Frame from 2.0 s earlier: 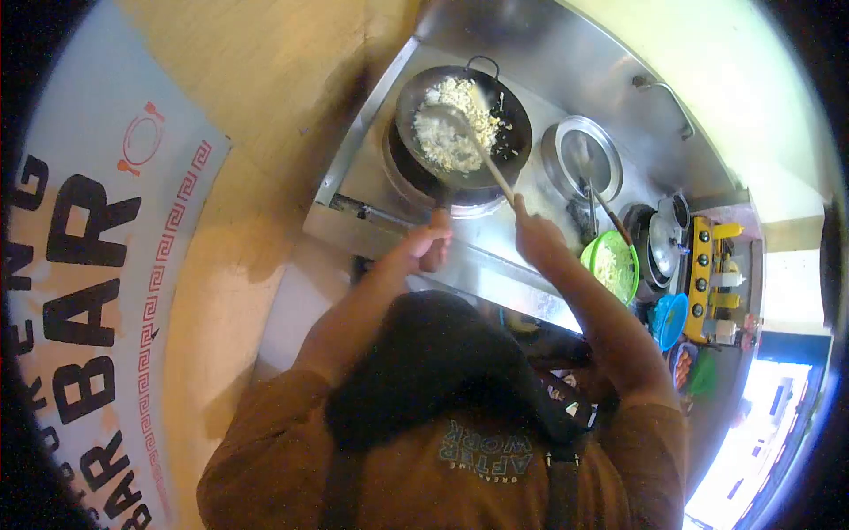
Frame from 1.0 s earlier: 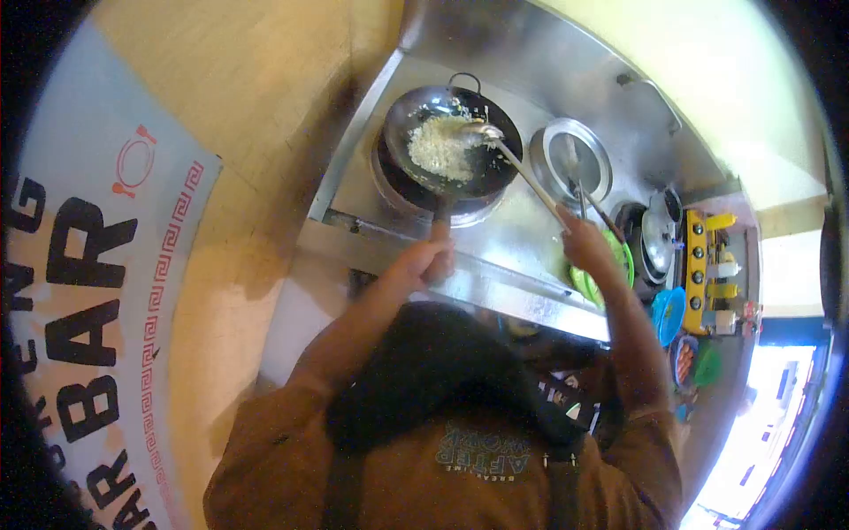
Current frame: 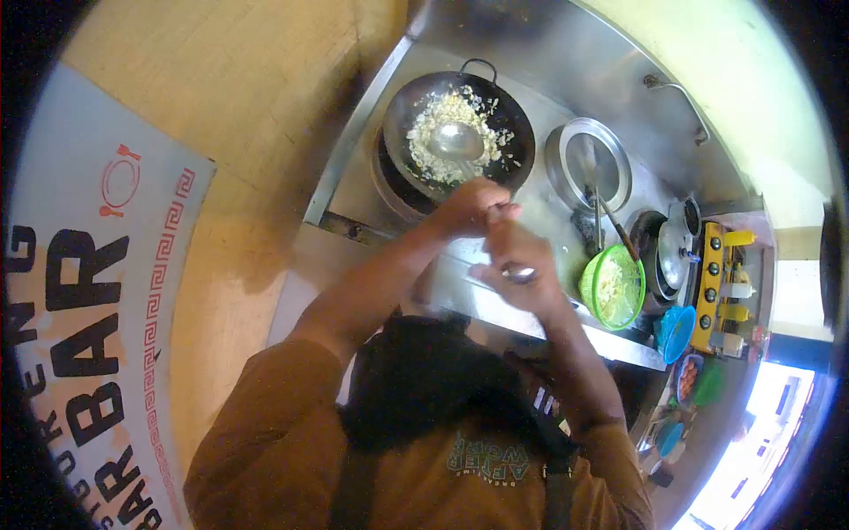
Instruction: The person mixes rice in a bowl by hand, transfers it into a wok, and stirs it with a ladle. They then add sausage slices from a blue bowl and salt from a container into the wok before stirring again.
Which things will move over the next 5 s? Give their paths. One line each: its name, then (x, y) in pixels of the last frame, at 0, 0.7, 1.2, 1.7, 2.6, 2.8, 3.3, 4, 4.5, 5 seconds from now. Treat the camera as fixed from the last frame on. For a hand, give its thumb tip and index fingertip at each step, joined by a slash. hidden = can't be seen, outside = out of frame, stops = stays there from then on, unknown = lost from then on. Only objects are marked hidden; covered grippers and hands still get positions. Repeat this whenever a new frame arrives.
long metal ladle: (471, 170) (488, 141) (469, 138) (494, 163) (452, 155) (467, 138) (488, 136) (484, 162) (485, 201) (470, 155)
left hand: (519, 214)/(492, 213) (538, 167)/(511, 177) (529, 162)/(506, 164) (561, 201)/(540, 205) (501, 185)/(476, 193) (507, 169)/(483, 176) (541, 175)/(518, 174) (531, 195)/(509, 197) (534, 237)/(514, 240) (503, 189)/(480, 194)
right hand: (472, 279)/(502, 275) (507, 212)/(537, 220) (500, 201)/(532, 209) (540, 250)/(568, 261) (469, 244)/(499, 249) (473, 220)/(501, 226) (515, 202)/(542, 213) (504, 236)/(527, 246) (514, 301)/(541, 309) (477, 247)/(496, 247)

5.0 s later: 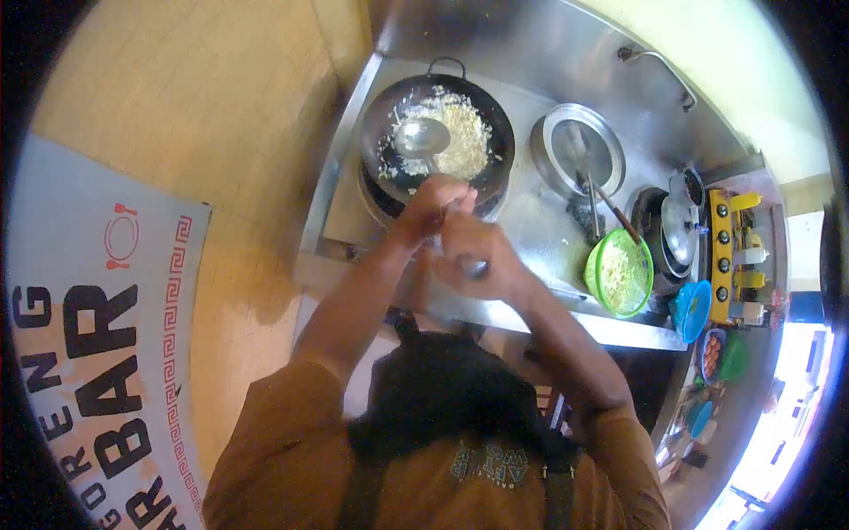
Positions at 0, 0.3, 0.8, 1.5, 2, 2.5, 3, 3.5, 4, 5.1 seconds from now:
black wok with wooden handle: (438, 140) (438, 140) (438, 140) (438, 140) (438, 140) (438, 140) (438, 140) (437, 187) (430, 167) (426, 154)
long metal ladle: (432, 167) (448, 139) (467, 177) (442, 184) (448, 188) (446, 154) (481, 190) (503, 237) (533, 213) (502, 226)
left hand: (476, 194)/(454, 203) (505, 169)/(477, 169) (518, 208)/(498, 211) (497, 216)/(476, 219) (504, 219)/(481, 223) (502, 186)/(482, 189) (460, 246)/(445, 228) (447, 316)/(443, 329) (436, 273)/(433, 280) (434, 318)/(434, 323)
right hand: (446, 260)/(465, 257) (471, 212)/(497, 217) (488, 258)/(514, 264) (467, 274)/(496, 277) (469, 272)/(495, 278) (468, 230)/(491, 237) (500, 252)/(499, 230) (563, 329)/(551, 284) (612, 304)/(592, 260) (560, 301)/(548, 259)

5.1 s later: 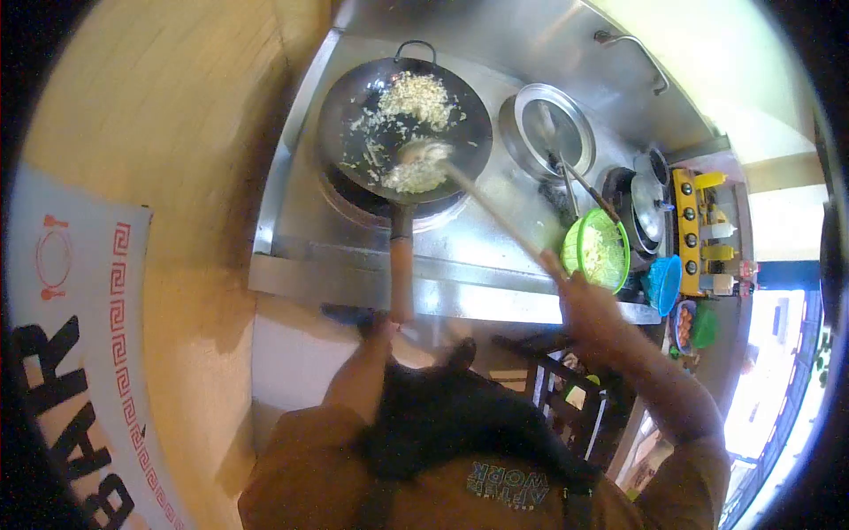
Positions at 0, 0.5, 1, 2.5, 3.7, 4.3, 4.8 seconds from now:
long metal ladle: (488, 209) (490, 184) (458, 161) (497, 206) (483, 236) (483, 236) (447, 212)
blue plastic bowl: (680, 385) (680, 385) (680, 385) (680, 385) (680, 385) (681, 385) (671, 278)
left hand: (403, 313)/(404, 318) (391, 267)/(413, 267) (414, 261)/(418, 262) (445, 278)/(442, 290) (643, 324)/(638, 306) (737, 395)/(741, 379) (478, 270)/(461, 266)
right hand: (563, 287)/(547, 243) (532, 255)/(531, 224) (499, 207)/(494, 220) (557, 281)/(542, 237) (639, 332)/(635, 329) (668, 385)/(666, 383) (665, 303)/(660, 289)

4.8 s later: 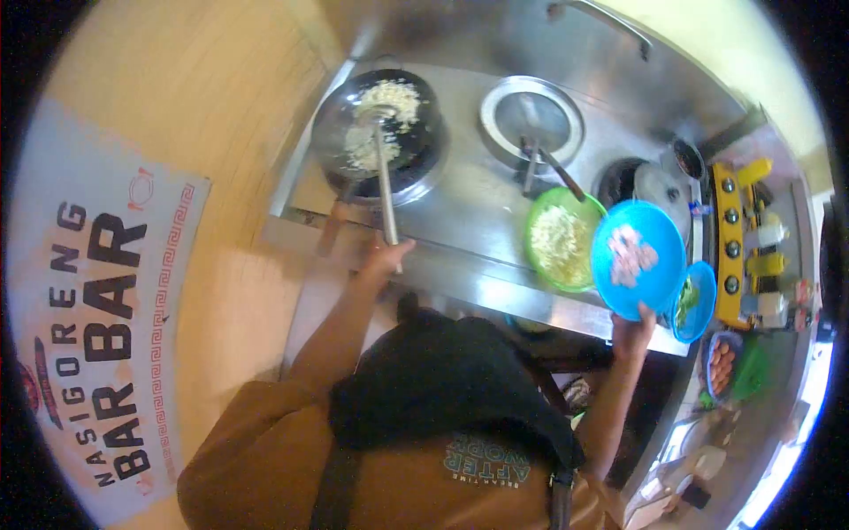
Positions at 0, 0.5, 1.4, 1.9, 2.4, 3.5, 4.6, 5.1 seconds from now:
long metal ladle: (385, 185) (284, 157) (393, 168) (433, 203) (406, 189) (374, 136) (375, 150) (627, 348)
blue plastic bowl: (638, 260) (367, 92) (703, 368) (707, 440) stops
left hand: (409, 236)/(400, 234) (280, 230)/(280, 227) (379, 223)/(378, 226) (421, 230)/(421, 230) (450, 267)/(447, 250) (326, 230)/(346, 233) (354, 222)/(365, 224) (359, 290)/(368, 289)
right hand: (641, 300)/(642, 284) (390, 121)/(380, 79) (685, 388)/(692, 388) (699, 443)/(696, 437) (425, 237)/(439, 219) (408, 160)/(420, 151) (412, 187)/(416, 187) (496, 310)/(520, 295)

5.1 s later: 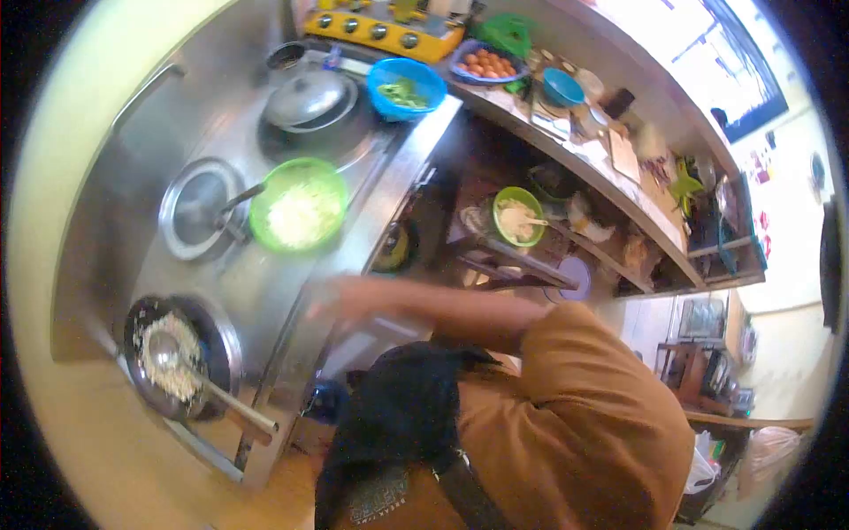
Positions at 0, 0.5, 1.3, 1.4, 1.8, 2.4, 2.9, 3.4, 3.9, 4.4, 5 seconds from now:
clear plastic salt container: (593, 123) (592, 121) (580, 151) (580, 152) (582, 139) (541, 171) (496, 185) (496, 190) (455, 170) (253, 316) (196, 404)
round translucent container lid: (600, 115) (597, 112) (596, 150) (594, 149) (594, 139) (596, 145) (608, 139) stops
teal plastic spoon: hidden hidden (583, 108) (583, 108) (583, 108) (583, 108) (583, 108) (573, 98) (556, 82) (220, 333) (167, 407)
white digital kitchen scale: (552, 117) (552, 117) (552, 117) (552, 117) (552, 117) (552, 117) (538, 107) stops
left hand: (309, 422)/(312, 413) (384, 298)/(376, 299) (568, 136)/(579, 148) (568, 138)/(581, 151) (576, 137)/(562, 128) (536, 146)/(547, 166) (484, 157)/(506, 171) (481, 159)/(503, 170) (431, 147)/(448, 147) (211, 336)/(224, 298) (176, 422)/(177, 395)
right hand: (323, 308)/(320, 278) (590, 113)/(608, 108) (596, 159)/(594, 133) (595, 158)/(592, 130) (596, 131)/(593, 122) (603, 146)/(598, 126) (550, 118)/(557, 117) (565, 114)/(567, 115) (568, 123)/(560, 116) (283, 261)/(275, 262) (187, 366)/(197, 368)

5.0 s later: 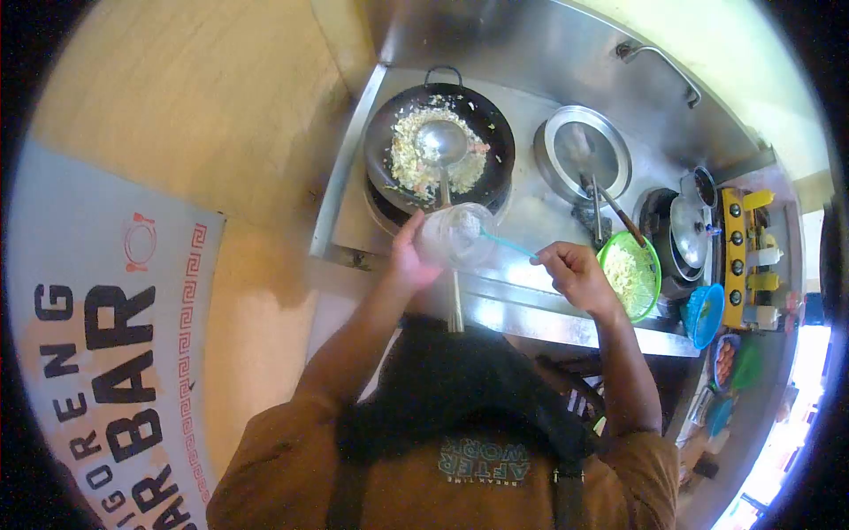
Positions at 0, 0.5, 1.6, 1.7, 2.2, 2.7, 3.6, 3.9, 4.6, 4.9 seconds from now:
clear plastic salt container: (454, 236) (412, 218) (392, 222) (393, 223) (389, 220) (346, 226) (606, 323) (668, 402) (672, 437) (684, 456)
teal plastic spoon: (504, 244) (459, 223) (422, 238) (431, 239) (432, 233) (427, 165) (665, 458) (687, 444) stops
left hand: (418, 208)/(453, 205) (372, 199)/(408, 191) (353, 196)/(386, 188) (356, 198)/(390, 190) (348, 197)/(385, 190) (311, 216)/(341, 204) (616, 313)/(624, 300) (682, 392)/(676, 388) (685, 426)/(677, 434) (689, 446)/(688, 444)
right hand: (543, 255)/(537, 263) (500, 232)/(493, 242) (456, 242)/(445, 237) (470, 247)/(458, 244) (474, 243)/(461, 240) (454, 179)/(444, 166) (662, 458)/(665, 459) (688, 455)/(687, 467) (686, 464)/(701, 455) (690, 461)/(696, 455)

